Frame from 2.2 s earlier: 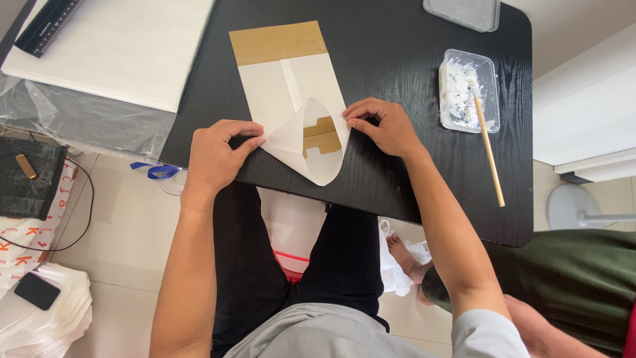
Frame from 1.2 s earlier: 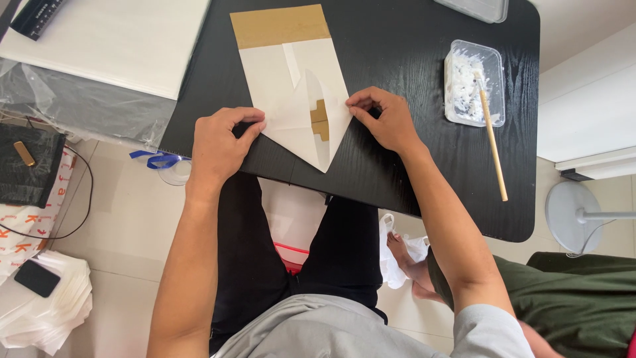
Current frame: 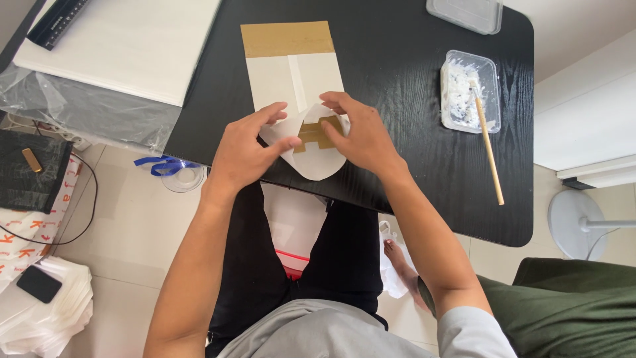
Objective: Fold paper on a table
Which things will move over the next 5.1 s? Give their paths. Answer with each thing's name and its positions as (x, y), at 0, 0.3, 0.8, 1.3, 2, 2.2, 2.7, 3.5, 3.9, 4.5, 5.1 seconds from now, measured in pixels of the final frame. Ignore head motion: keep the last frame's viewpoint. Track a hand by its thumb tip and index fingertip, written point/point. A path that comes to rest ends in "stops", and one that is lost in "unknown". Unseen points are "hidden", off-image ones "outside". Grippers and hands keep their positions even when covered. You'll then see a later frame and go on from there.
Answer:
left hand: (302, 139)/(284, 106) (266, 116)/(277, 113) (269, 120)/(283, 116) (273, 124)/(281, 119) (272, 123)/(277, 116) (270, 123)/(276, 118) (270, 123)/(275, 119) (265, 121)/(272, 115) (268, 117)/(273, 113) (271, 114)/(279, 110) (272, 117)/(283, 116)
right hand: (324, 124)/(321, 99) (324, 118)/(328, 91) (291, 155)/(294, 124) (287, 147)/(302, 115) (277, 154)/(314, 104) (279, 153)/(313, 103) (299, 163)/(316, 116) (340, 118)/(338, 113) (338, 117)/(337, 112) (345, 113)/(341, 106) (288, 137)/(303, 119)

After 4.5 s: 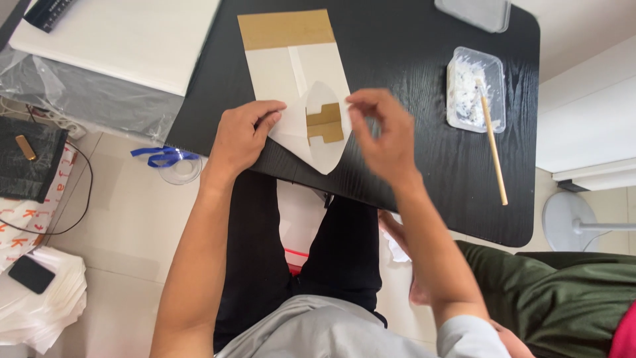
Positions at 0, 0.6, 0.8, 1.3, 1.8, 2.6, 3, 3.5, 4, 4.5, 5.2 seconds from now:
left hand: (277, 108)/(284, 105) (278, 111)/(288, 110) (278, 111)/(289, 111) (278, 111)/(288, 109) (278, 109)/(288, 109) (276, 110)/(288, 109) (277, 109)/(287, 109) (281, 110)/(289, 110) (295, 123)/(288, 115) (279, 114)/(286, 111) (277, 116)/(277, 115)
right hand: (352, 109)/(349, 101) (294, 132)/(309, 114) (295, 132)/(308, 112) (301, 132)/(312, 110) (296, 135)/(309, 107) (295, 144)/(302, 121) (294, 143)/(302, 120) (292, 143)/(298, 116) (292, 141)/(299, 114) (294, 140)/(306, 111) (289, 141)/(315, 100)

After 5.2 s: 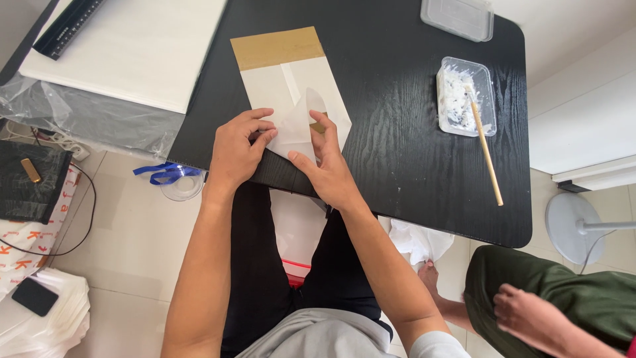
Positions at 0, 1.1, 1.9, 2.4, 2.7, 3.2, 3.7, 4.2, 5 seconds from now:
left hand: (274, 129)/(274, 128) (294, 141)/(282, 132) (275, 129)/(280, 125) (272, 128)/(273, 121) (270, 129)/(271, 121) (267, 126)/(270, 122) stops
right hand: (287, 152)/(310, 112) (286, 152)/(291, 125) (287, 152)/(299, 117) (311, 168)/(318, 119) (353, 113)/(346, 101) (336, 123)/(334, 116) (339, 132)/(332, 116) (343, 126)/(336, 114) (320, 99)/(317, 91)

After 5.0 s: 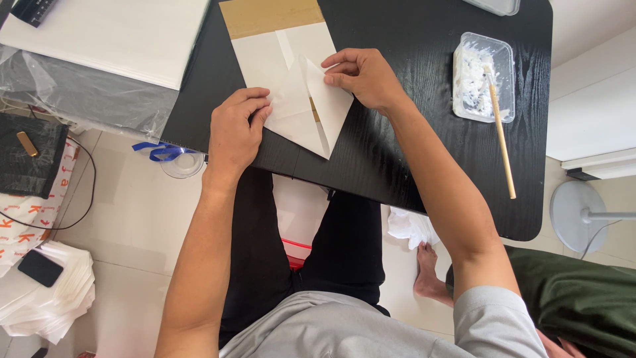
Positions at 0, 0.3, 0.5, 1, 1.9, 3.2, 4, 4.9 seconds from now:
left hand: (266, 106)/(271, 105) (267, 107)/(273, 106) (267, 107)/(273, 107) (269, 106)/(272, 106) (268, 107)/(273, 108) (279, 90)/(282, 97) (293, 102)/(295, 99) (307, 123)/(303, 107)
right hand: (326, 78)/(323, 70) (324, 76)/(321, 70) (320, 75)/(321, 72) (312, 67)/(312, 63) (323, 76)/(317, 70) (334, 73)/(330, 71) (336, 94)/(337, 78) (314, 110)/(316, 82)

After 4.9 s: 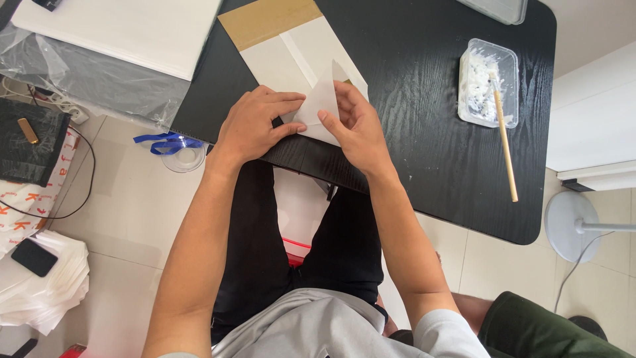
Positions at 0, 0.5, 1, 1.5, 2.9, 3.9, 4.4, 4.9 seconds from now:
white paper bag with brown band: (301, 70) (304, 69) (306, 70) (305, 69) (306, 67) (314, 67) stops
left hand: (309, 124)/(306, 108) (312, 125)/(304, 109) (301, 112)/(305, 104) (298, 110)/(305, 104) (298, 112)/(304, 102) (283, 89)/(288, 91) (286, 93)/(286, 96) (296, 99)/(294, 95)
right hand: (317, 111)/(320, 84) (308, 123)/(308, 96) (321, 116)/(334, 76) (325, 108)/(335, 69) (342, 59)/(342, 63) (351, 95)/(349, 88) stops

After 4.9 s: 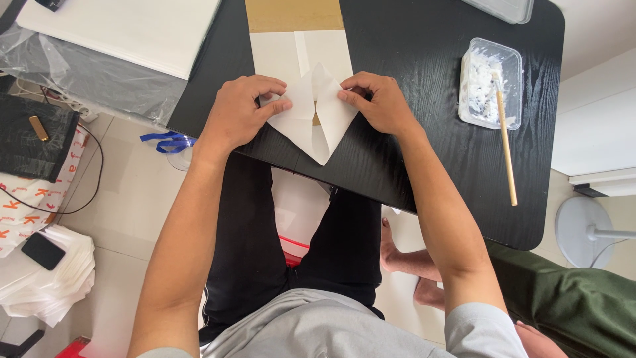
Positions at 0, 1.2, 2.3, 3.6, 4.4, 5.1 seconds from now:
left hand: (286, 99)/(285, 96) (278, 105)/(282, 108) (286, 89)/(284, 95) (312, 55)/(315, 55) (297, 64)/(297, 73) (270, 91)/(271, 97)
right hand: (340, 93)/(338, 88) (295, 88)/(299, 76) (342, 91)/(340, 90) (343, 94)/(341, 98) (343, 97)/(341, 100) (294, 55)/(292, 49)

